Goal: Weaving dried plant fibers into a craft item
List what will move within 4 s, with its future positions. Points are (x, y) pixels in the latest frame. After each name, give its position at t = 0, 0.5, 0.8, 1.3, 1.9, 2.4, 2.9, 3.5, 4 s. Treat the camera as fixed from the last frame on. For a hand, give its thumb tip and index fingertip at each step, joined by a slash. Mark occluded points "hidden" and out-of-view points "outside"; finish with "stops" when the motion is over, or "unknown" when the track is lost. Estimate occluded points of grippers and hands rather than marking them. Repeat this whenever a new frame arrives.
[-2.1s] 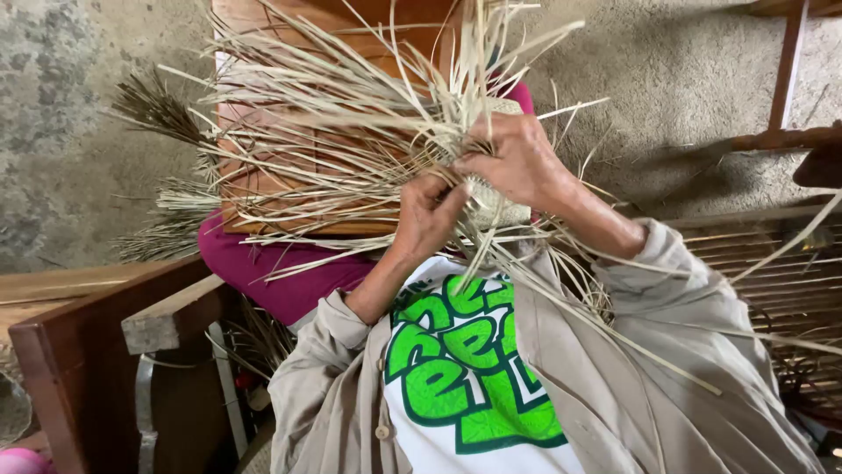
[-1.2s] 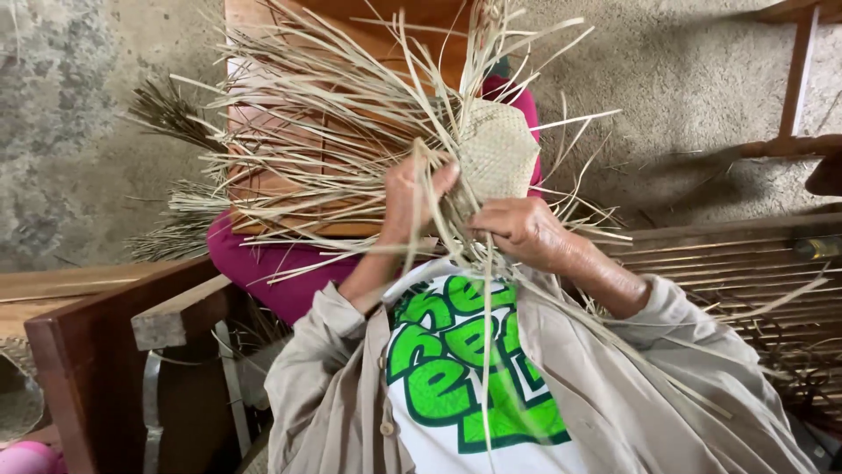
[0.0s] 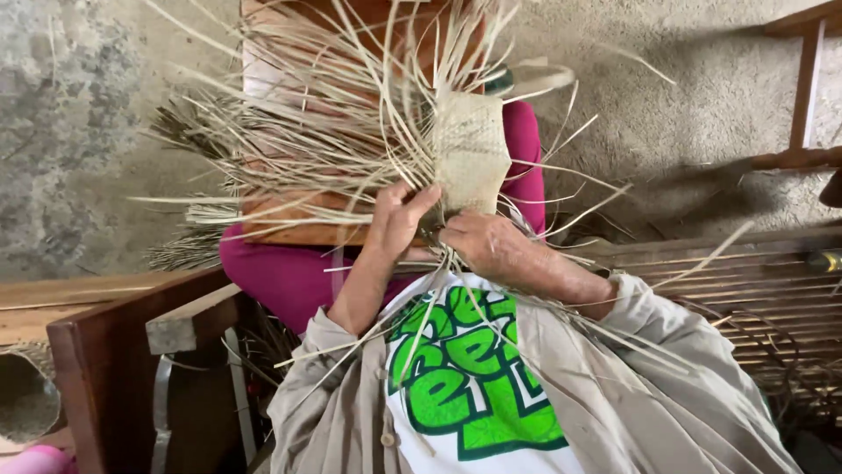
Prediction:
partly woven straw basket with loose strands: (467, 151) (451, 139) (446, 135) (454, 158) (453, 149) (457, 154) (467, 142) (466, 136) (472, 150)
left hand: (437, 184)/(432, 180) (426, 178)/(416, 176) (420, 172)/(407, 169) (433, 162)/(423, 171) (450, 248)/(447, 257) (433, 207)/(434, 206) (432, 204)/(434, 197) (433, 196)/(436, 190) (441, 192)/(442, 195)
right hand: (449, 243)/(450, 247) (425, 196)/(404, 178) (422, 181)/(412, 169) (377, 342)/(365, 345) (444, 207)/(461, 210) (451, 208)/(458, 209) (418, 187)/(423, 191) (423, 194)/(429, 190) (461, 205)/(455, 206)

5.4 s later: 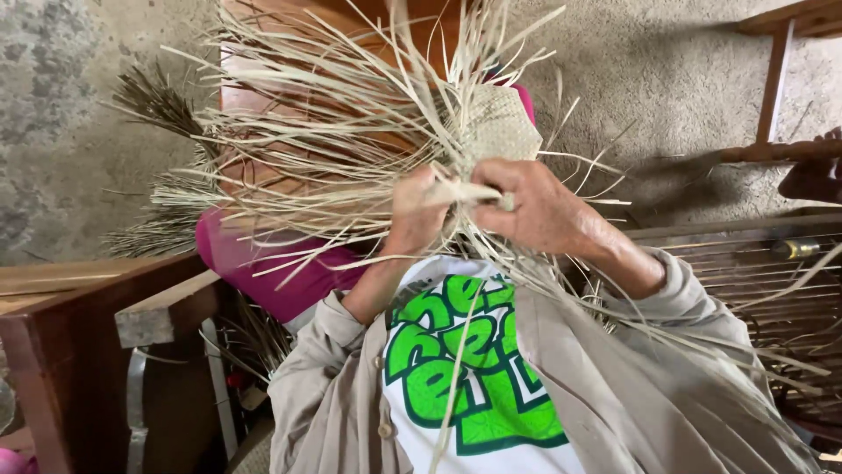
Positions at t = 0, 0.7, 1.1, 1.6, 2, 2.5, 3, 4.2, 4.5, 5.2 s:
partly woven straw basket with loose strands: (495, 134) (496, 135) (499, 130) (497, 143) (499, 135) (498, 129) (484, 134) (481, 145) (470, 140) (473, 143)
left hand: (462, 183)/(456, 188) (465, 190)/(459, 194) (476, 183)/(474, 191) (471, 188)/(469, 187) (473, 189)/(469, 193) (471, 181)/(474, 172) (451, 166)/(452, 168) (438, 143)/(434, 144) (311, 93)/(322, 120) (443, 165)/(442, 168)
right hand: (477, 214)/(475, 207) (478, 187)/(454, 176) (457, 187)/(462, 182) (498, 202)/(523, 208) (476, 184)/(464, 191) (457, 179)/(472, 175) (430, 226)/(437, 176) (462, 233)/(464, 236) (458, 228)/(448, 223) (462, 232)/(455, 233)

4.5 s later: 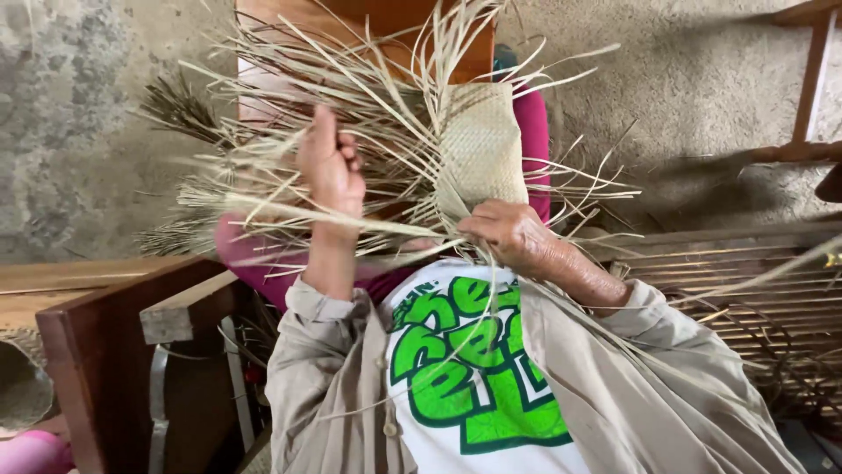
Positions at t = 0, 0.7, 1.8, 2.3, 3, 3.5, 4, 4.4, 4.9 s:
partly woven straw basket with loose strands: (479, 147) (482, 149) (479, 153) (487, 148) (457, 131) (494, 119) (509, 142) (499, 134) (503, 168)
left hand: (321, 103)/(333, 129) (453, 171)/(452, 173) (440, 160)/(436, 173) (449, 152)/(446, 167) (413, 113)/(410, 116) (417, 182)/(425, 194) (427, 55)/(391, 38) (403, 208)/(378, 188) (454, 187)/(434, 192)
right hand: (465, 236)/(456, 229) (470, 240)/(462, 240) (418, 311)/(398, 314) (471, 229)/(452, 235) (541, 248)/(504, 246) (471, 164)/(515, 78) (458, 238)/(469, 192) (538, 60)/(548, 57) (511, 182)/(551, 145)

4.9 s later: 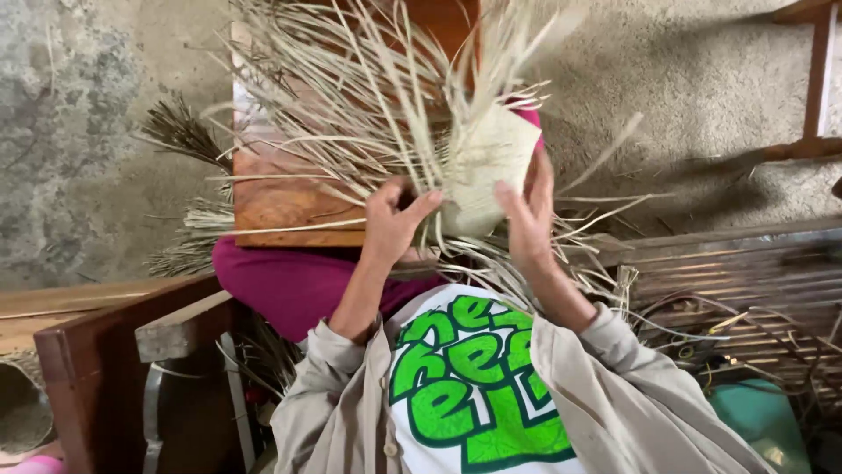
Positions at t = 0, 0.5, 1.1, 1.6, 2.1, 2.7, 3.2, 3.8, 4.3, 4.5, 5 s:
partly woven straw basket with loose strands: (484, 169) (371, 60) (424, 159) (458, 172) (463, 168) (464, 130) (479, 131) (485, 121) (490, 117) (488, 124) (502, 135)
left hand: (436, 190)/(418, 196) (330, 33)/(290, 58) (392, 212)/(374, 204) (445, 217)/(442, 219) (429, 203)/(432, 201) (419, 183)/(419, 179) (435, 198)/(435, 193) (439, 199)/(444, 189) (444, 189)/(446, 186) (443, 185)/(448, 184) (459, 196)/(458, 190)

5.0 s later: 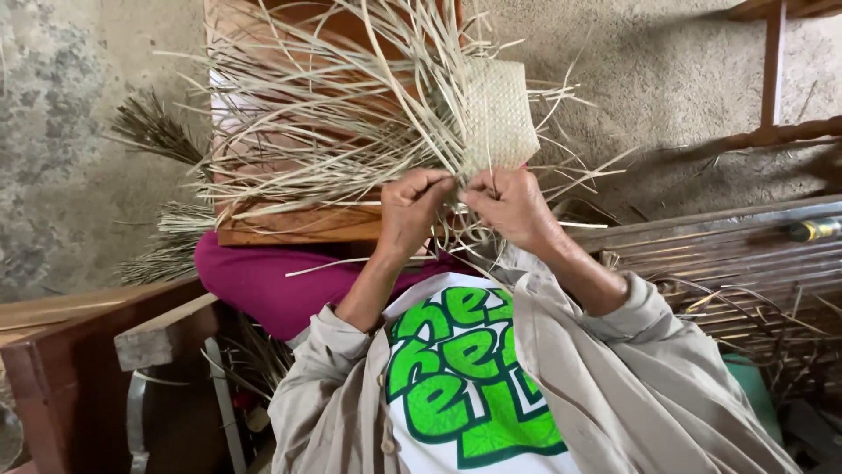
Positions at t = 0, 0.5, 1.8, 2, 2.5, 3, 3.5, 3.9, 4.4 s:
partly woven straw basket with loose strands: (495, 118) (489, 113) (499, 104) (495, 105) (488, 103) (487, 93) (485, 102) (486, 99) (486, 89)
left hand: (454, 181)/(452, 175) (459, 185)/(457, 180) (460, 169)/(455, 175) (457, 167)/(452, 172) (456, 165)/(447, 165) (456, 160)/(452, 165) (450, 159)/(442, 178) (457, 161)/(453, 155) (454, 159)/(451, 166)
right hand: (466, 199)/(464, 198) (462, 204)/(464, 197) (473, 194)/(474, 192) (479, 194)/(478, 186) (461, 186)/(456, 182) (456, 162)/(450, 148) (483, 172)/(485, 165) (470, 174)/(473, 191) (461, 157)/(460, 150)

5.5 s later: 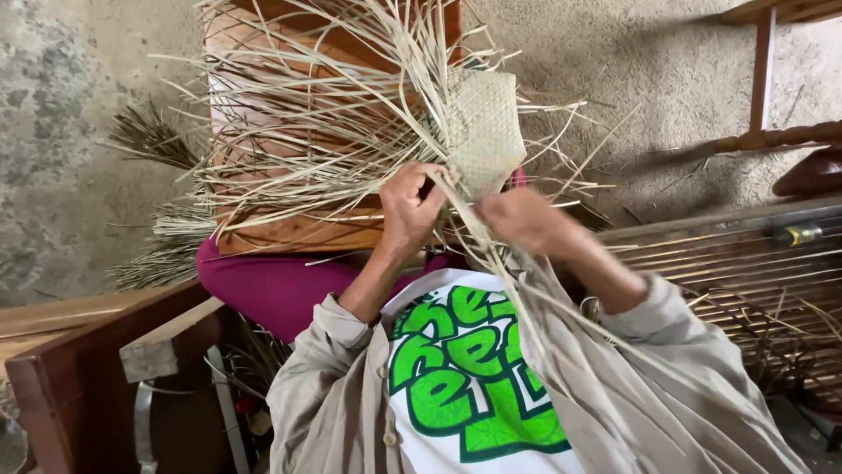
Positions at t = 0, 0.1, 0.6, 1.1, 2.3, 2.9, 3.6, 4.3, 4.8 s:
partly woven straw basket with loose strands: (482, 129) (483, 132) (477, 128) (475, 128) (467, 134) (465, 117) (464, 122) (481, 116) (486, 127)
left hand: (454, 177)/(445, 172) (456, 176)/(446, 167) (310, 101)/(274, 91) (448, 175)/(438, 178) (431, 151)/(421, 172) (411, 208)/(409, 211) (418, 182)/(417, 188) (429, 177)/(427, 175) (440, 177)/(443, 179)
right hand: (474, 209)/(485, 223) (461, 222)/(474, 231) (447, 211)/(460, 233) (444, 215)/(465, 227) (374, 270)/(366, 260) (437, 187)/(452, 177) (445, 193)/(454, 193) (421, 166)/(429, 177) (438, 209)/(446, 214)

